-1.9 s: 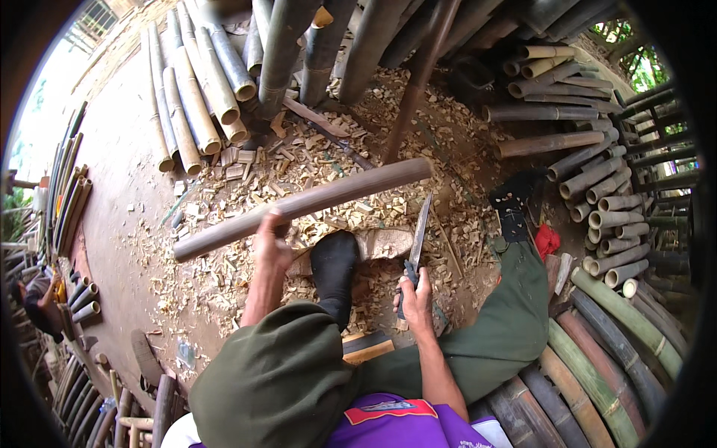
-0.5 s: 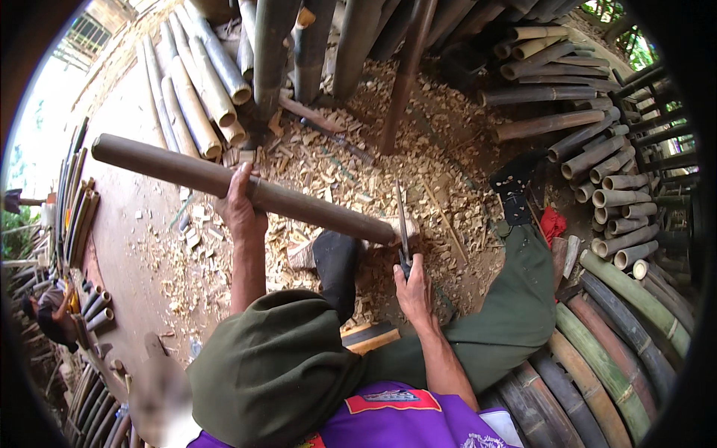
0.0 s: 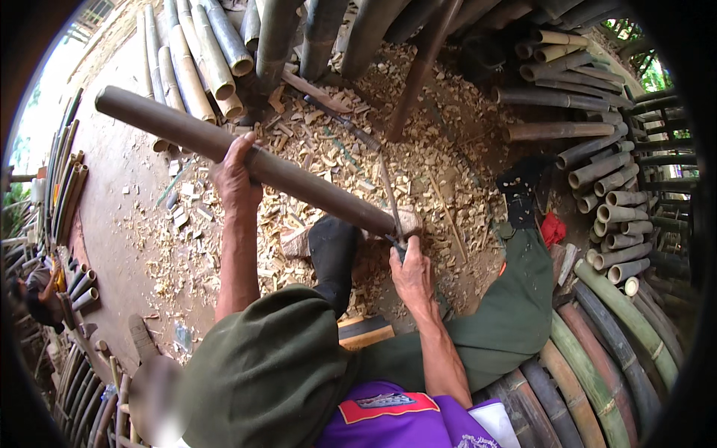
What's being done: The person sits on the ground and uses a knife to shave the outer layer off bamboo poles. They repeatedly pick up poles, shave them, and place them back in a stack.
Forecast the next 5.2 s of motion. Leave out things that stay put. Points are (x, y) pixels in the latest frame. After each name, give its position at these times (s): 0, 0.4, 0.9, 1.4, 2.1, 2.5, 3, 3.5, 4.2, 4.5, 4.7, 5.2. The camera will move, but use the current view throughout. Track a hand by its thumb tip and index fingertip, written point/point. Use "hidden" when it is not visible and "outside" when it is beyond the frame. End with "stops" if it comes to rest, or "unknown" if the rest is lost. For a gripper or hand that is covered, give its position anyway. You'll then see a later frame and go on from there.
black-handled knife: (394, 215) (398, 216) (402, 210) (413, 213) (402, 207) (403, 207) (424, 214) (416, 219) (418, 197) (400, 214) (430, 202) (396, 226)
brown bamboo pole: (249, 159) (250, 151) (246, 160) (244, 158) (232, 172) (235, 163) (236, 166) (237, 168) (232, 164) (232, 171) stops
left hand: (247, 131)/(243, 132) (255, 125)/(245, 125) (242, 133)/(231, 137) (247, 138)/(237, 131) (229, 145)/(220, 145) (241, 142)/(225, 133) (241, 164)/(226, 135) (238, 144)/(221, 140) (240, 153)/(221, 133) (225, 150)/(216, 143) (230, 145)/(218, 144) (232, 153)/(216, 133)

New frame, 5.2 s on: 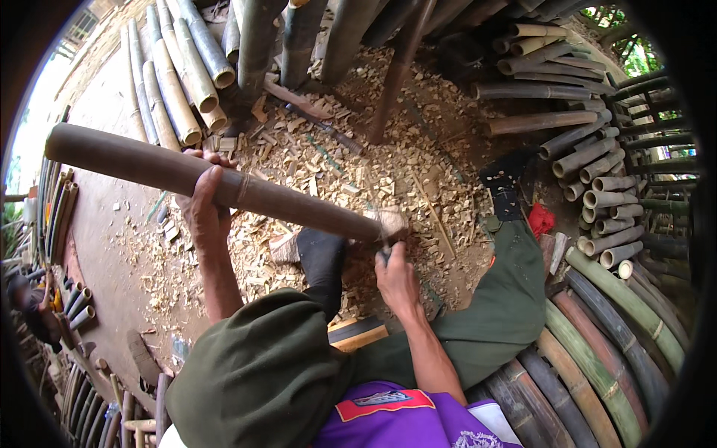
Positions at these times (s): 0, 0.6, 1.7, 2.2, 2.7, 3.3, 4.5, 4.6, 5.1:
black-handled knife: (381, 230) (381, 215) (389, 239) stops
brown bamboo pole: (220, 185) (214, 191) (229, 144) (504, 22) hidden outside stops
left hand: (217, 168)/(201, 150) (206, 168)/(192, 161) (257, 172)/(248, 114) (377, 202)/(368, 184) (364, 227)/(357, 217) (357, 228)/(351, 217) (343, 246)/(341, 238) stops
right hand: (383, 257)/(397, 254) (382, 260)/(397, 256) (375, 273)/(409, 227) (465, 227)/(491, 201) unknown

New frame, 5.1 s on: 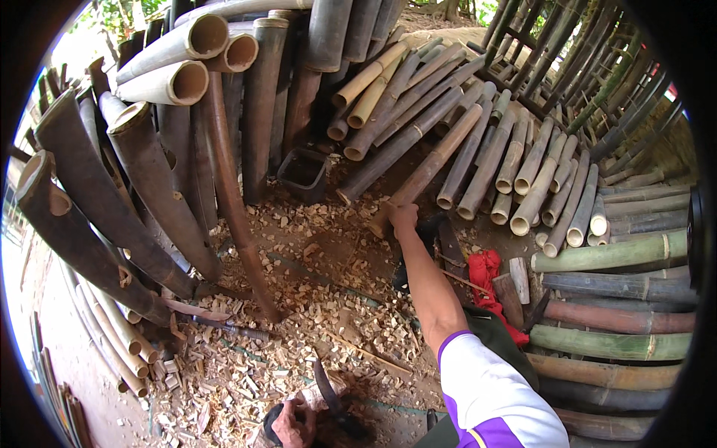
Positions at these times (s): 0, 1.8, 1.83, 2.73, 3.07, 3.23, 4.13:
dark grey bamboo pole: (384, 104) (410, 114) (403, 113) (189, 433) hidden outside (198, 429)
reddish-tan bamboo pole: (429, 168) (389, 137) stops
left hand: (306, 410)/(300, 407) (309, 412)/(301, 408) (309, 410)/(301, 406) (247, 406)/(226, 375) outside/(223, 417) outside/(148, 419) (178, 408)/(178, 408)
right hand: (387, 198)/(410, 204) (395, 152)/(390, 155) (396, 151)/(393, 154) (359, 432)/(342, 402) (364, 387)/(364, 371) (358, 396)/(364, 387) (349, 421)/(357, 405)

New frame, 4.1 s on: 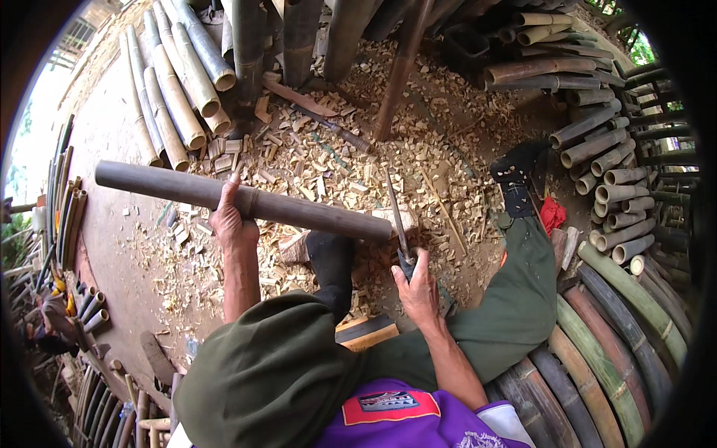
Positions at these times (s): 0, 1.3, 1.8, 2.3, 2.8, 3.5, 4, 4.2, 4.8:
black-handled knife: (400, 230) (403, 238) (393, 220) (394, 217) (408, 218) (390, 210) (407, 208) (397, 225) (393, 205)
dark grey bamboo pole: (247, 203) (248, 165) (240, 168) (234, 182) (236, 180) (228, 184) (225, 186) (230, 176) (231, 182)
left hand: (232, 177)/(229, 180) (257, 142)/(245, 144) (253, 153)/(239, 142) (230, 157)/(225, 158) (237, 165)/(224, 151) (228, 163)/(219, 159) (229, 171)/(213, 154) (229, 157)/(219, 146) (223, 161)/(214, 155)

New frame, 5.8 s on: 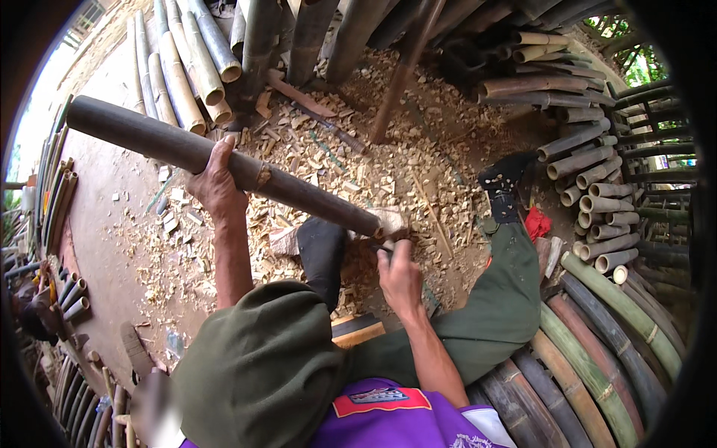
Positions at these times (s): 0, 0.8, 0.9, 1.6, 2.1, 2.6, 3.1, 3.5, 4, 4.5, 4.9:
black-handled knife: (388, 235) (401, 212) (378, 222) (392, 221) (380, 228) (381, 220) (382, 211) (384, 212) (399, 224) stops
dark grey bamboo pole: (229, 166) (225, 178) (227, 174) (222, 171) (220, 174) (217, 173) (218, 189) (219, 180) (240, 183) (320, 177) (320, 173)
left hand: (230, 139)/(214, 142) (219, 151)/(207, 152) (225, 148)/(213, 149) (224, 156)/(211, 146) (223, 145)/(208, 151) (226, 151)/(208, 150) (206, 161)/(197, 162) (215, 158)/(200, 152) (205, 168)/(204, 167) (339, 207)/(328, 185) (327, 182)/(324, 160)

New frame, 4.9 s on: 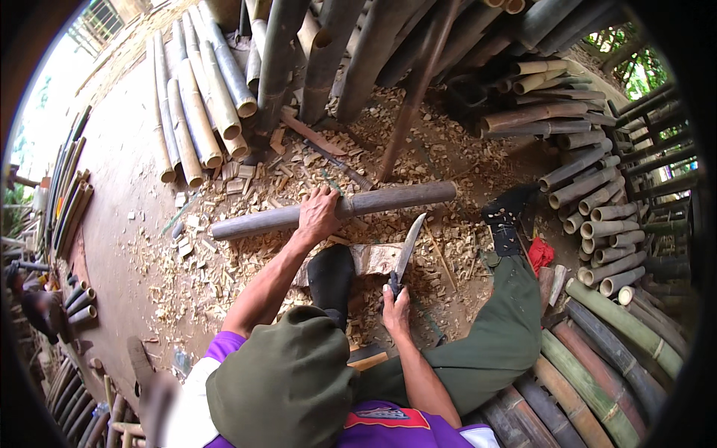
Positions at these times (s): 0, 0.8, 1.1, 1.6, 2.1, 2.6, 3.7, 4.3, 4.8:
black-handled knife: (403, 261) (414, 256) (401, 257) (399, 239) (416, 255) (406, 261) (412, 235) (419, 255) (395, 253)
dark grey bamboo pole: (334, 208) (242, 187) (251, 204) (250, 196) (251, 196) (253, 204) (246, 199) (248, 205) (251, 205)
left hand: (340, 217)/(337, 196) (234, 150)/(232, 153) (256, 183)/(250, 181) (259, 182)/(250, 173) (266, 194)/(259, 172) (258, 185)/(248, 179) (270, 195)/(252, 172) (251, 186)/(240, 186) (259, 192)/(243, 174)
right hand: (385, 285)/(394, 287) (398, 281)/(400, 286) (397, 290)/(412, 282) (391, 287)/(406, 281) (397, 292)/(411, 285) (396, 287)/(408, 288) (402, 284)/(416, 279) (401, 289)/(413, 283) (396, 290)/(408, 287)

